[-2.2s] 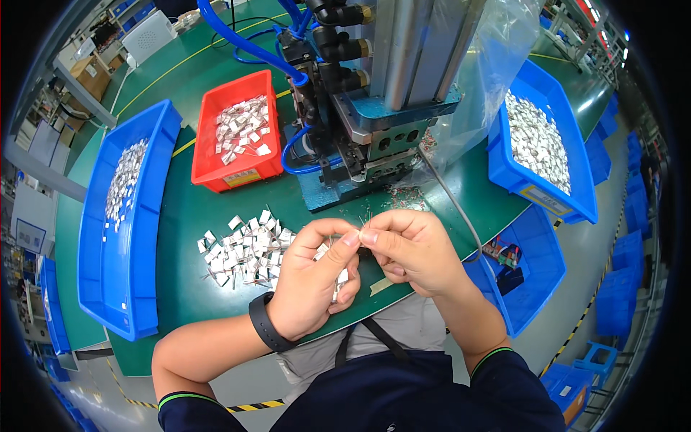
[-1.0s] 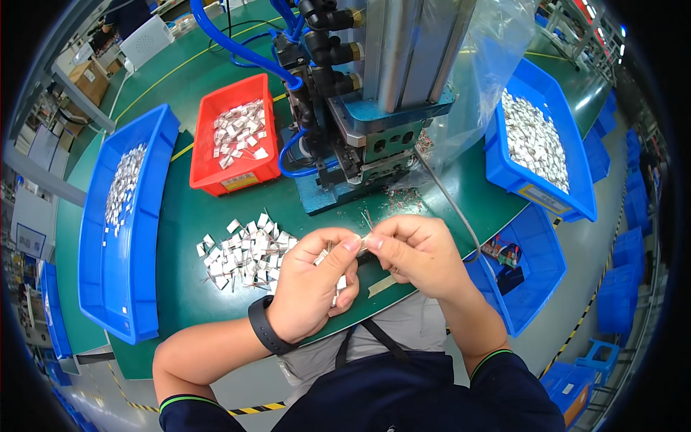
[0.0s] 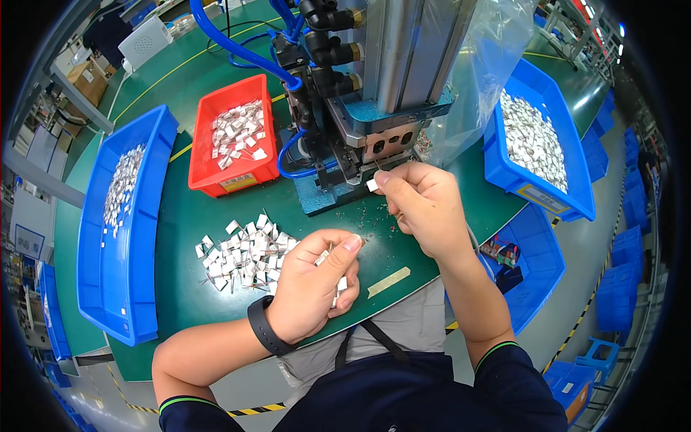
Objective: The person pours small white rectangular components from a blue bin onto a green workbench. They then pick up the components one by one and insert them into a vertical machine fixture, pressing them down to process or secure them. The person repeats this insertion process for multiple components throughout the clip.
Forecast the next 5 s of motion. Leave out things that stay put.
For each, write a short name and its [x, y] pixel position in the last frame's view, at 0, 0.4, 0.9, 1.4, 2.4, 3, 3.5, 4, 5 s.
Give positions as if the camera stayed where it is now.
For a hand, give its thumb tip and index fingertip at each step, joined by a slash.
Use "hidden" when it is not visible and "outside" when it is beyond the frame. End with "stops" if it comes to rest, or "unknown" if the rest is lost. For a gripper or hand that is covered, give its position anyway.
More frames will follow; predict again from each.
small white wired component: [373, 185] [369, 180] [365, 235] hidden hidden hidden hidden hidden hidden
small white wired component: hidden hidden hidden [362, 261] [376, 257] [359, 267] [380, 184] [377, 181] [363, 231]
right hand: [384, 177]/[380, 190] [383, 177]/[380, 187] [373, 234]/[374, 236] [366, 248]/[370, 260] [380, 240]/[376, 246] [369, 254]/[370, 265] [392, 178]/[389, 193] [389, 175]/[387, 191] [371, 227]/[371, 233]

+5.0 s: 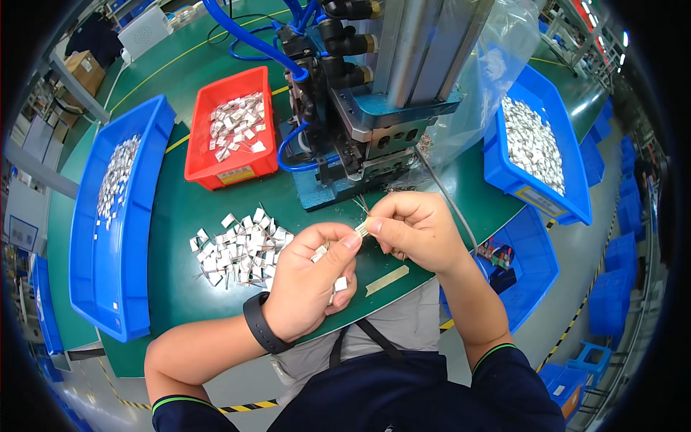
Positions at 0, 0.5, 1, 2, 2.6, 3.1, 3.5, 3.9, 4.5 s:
small white wired component: hidden hidden hidden [362, 255] [385, 199] [378, 176] [375, 185] [355, 224] hidden
left hand: [349, 240]/[353, 239] [343, 236]/[347, 239] [318, 220]/[340, 238] [353, 240]/[359, 238] [348, 235]/[362, 239] [349, 236]/[361, 241] [347, 238]/[359, 239] [345, 233]/[350, 235] [360, 245]/[365, 247]
right hand: [372, 224]/[372, 230] [536, 148]/[534, 156] [342, 303]/[351, 274] [373, 249]/[366, 252] [398, 192]/[399, 208] [393, 171]/[388, 187] [390, 177]/[388, 193] [366, 224]/[363, 225] [368, 220]/[364, 224]

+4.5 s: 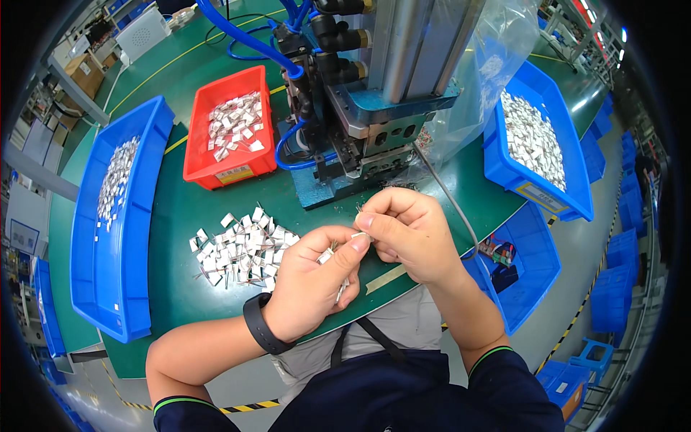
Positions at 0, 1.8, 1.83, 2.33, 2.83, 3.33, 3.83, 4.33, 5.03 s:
small white wired component: hidden [347, 223] [349, 224] [349, 227] [357, 227] [376, 193] [370, 178] [369, 179] [354, 225]
left hand: [359, 243]/[363, 245] [340, 227]/[355, 238] [340, 228]/[354, 237] [336, 229]/[345, 230] [342, 233]/[349, 236] [345, 234]/[350, 239] [345, 235]/[350, 242] unknown
right hand: [366, 218]/[362, 222] [370, 216]/[369, 218] [371, 215]/[370, 218] [384, 200]/[378, 210] [368, 225]/[365, 230] [388, 186]/[383, 200] [382, 168]/[379, 185] [383, 169]/[380, 185] [362, 220]/[363, 228]

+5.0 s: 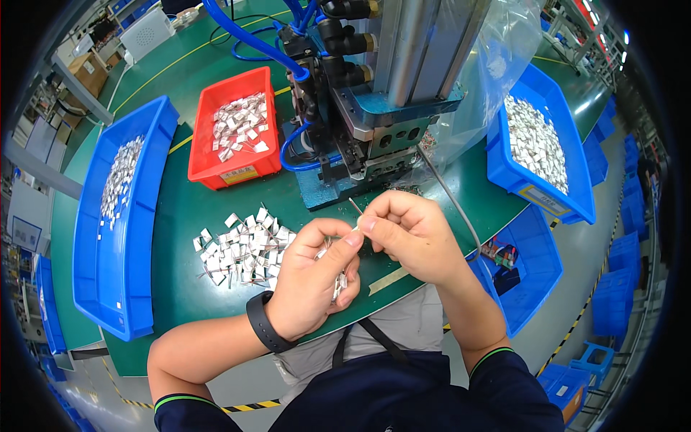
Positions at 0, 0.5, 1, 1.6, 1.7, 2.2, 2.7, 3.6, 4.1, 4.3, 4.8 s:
small white wired component: hidden hidden [366, 239] [374, 194] [373, 187] [371, 180] [357, 224] hidden hidden hidden hidden
right hand: [366, 222]/[367, 229] [357, 255]/[353, 256] [377, 216]/[375, 220] [386, 193]/[378, 202] [386, 184]/[377, 195] [385, 176]/[377, 189] [371, 225]/[366, 232] [358, 233]/[364, 240] [346, 262]/[344, 253] [347, 262]/[345, 252] [352, 240]/[345, 242]

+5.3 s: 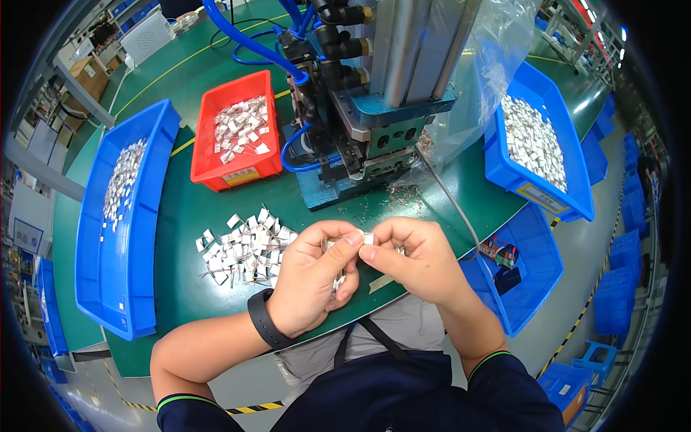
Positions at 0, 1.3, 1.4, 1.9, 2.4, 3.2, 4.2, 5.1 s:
small white wired component: [367, 239] [375, 183] [375, 183] [372, 202] [359, 229] hidden hidden hidden
small white wired component: hidden hidden hidden hidden hidden hidden [369, 222] [382, 231]
left hand: [352, 237]/[355, 236] [353, 240]/[363, 238] [354, 240]/[362, 239] [354, 239]/[359, 238] [355, 237]/[352, 236] [325, 217]/[363, 221] [366, 246]/[369, 240] [358, 242]/[363, 236]
right hand: [369, 248]/[368, 254] [386, 173]/[381, 191] [385, 174]/[381, 191] [382, 193]/[376, 205] [370, 225]/[367, 234] [346, 247]/[344, 244] [379, 221]/[375, 224] [381, 236]/[381, 247]

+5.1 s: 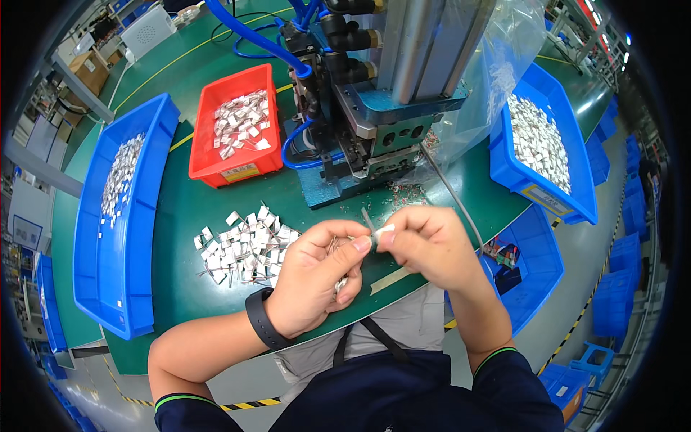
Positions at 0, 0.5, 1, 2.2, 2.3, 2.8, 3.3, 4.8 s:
small white wired component: [384, 231] [392, 173] [391, 171] hidden hidden hidden hidden hidden
small white wired component: hidden hidden hidden [375, 246] [375, 247] [389, 250] [393, 193] [387, 199]
left hand: [360, 243]/[365, 236] [361, 245]/[365, 245] [360, 244]/[362, 245] [350, 236]/[360, 237] [351, 237]/[359, 239] [341, 229]/[359, 229] [341, 229]/[349, 242] [344, 231]/[352, 241]
right hand: [384, 237]/[384, 248] [399, 172]/[399, 187] [399, 171]/[399, 188] [375, 249]/[374, 260] [375, 252]/[376, 262] [387, 252]/[388, 263] [399, 185]/[399, 202] [393, 195]/[397, 211]

